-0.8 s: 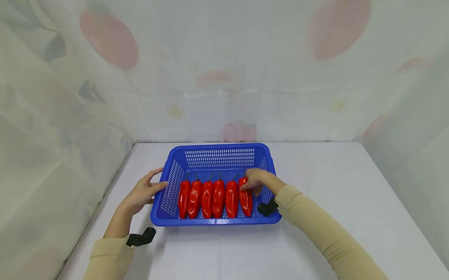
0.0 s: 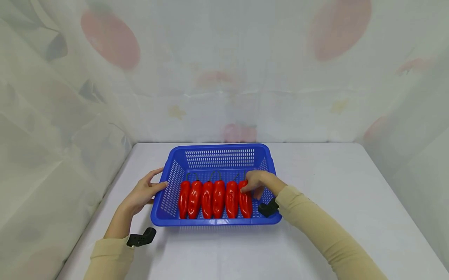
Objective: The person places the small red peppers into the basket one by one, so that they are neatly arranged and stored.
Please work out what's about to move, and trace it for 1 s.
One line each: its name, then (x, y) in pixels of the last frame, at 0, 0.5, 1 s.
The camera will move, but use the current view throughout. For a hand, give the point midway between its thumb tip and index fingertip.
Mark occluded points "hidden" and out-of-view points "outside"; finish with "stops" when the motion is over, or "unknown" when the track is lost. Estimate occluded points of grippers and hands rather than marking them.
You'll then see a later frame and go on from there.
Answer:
right hand: (239, 191) (238, 181) unknown

